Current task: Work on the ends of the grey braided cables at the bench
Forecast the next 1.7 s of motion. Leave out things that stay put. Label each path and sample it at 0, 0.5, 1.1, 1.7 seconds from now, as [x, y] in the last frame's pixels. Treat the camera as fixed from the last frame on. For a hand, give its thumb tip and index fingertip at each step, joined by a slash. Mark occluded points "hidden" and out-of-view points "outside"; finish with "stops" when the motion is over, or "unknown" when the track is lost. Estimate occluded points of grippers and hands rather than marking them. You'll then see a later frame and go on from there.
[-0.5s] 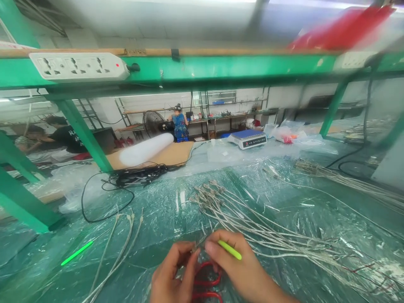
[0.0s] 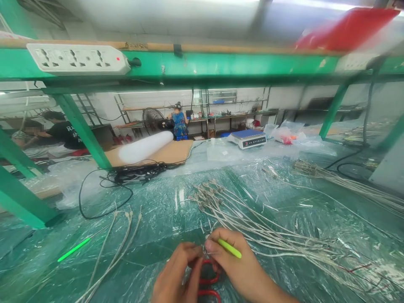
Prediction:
yellow-green craft knife: [227, 247] [230, 243] [243, 235] [243, 271]
grey braided cable: [199, 252] [194, 248] [186, 246] [189, 248]
left hand: [201, 259]/[207, 259] [205, 250]/[197, 257] [194, 243]/[186, 252] [196, 248]/[189, 257]
right hand: [206, 242]/[213, 258] [210, 236]/[216, 254] [227, 221]/[220, 223] [217, 253]/[202, 264]

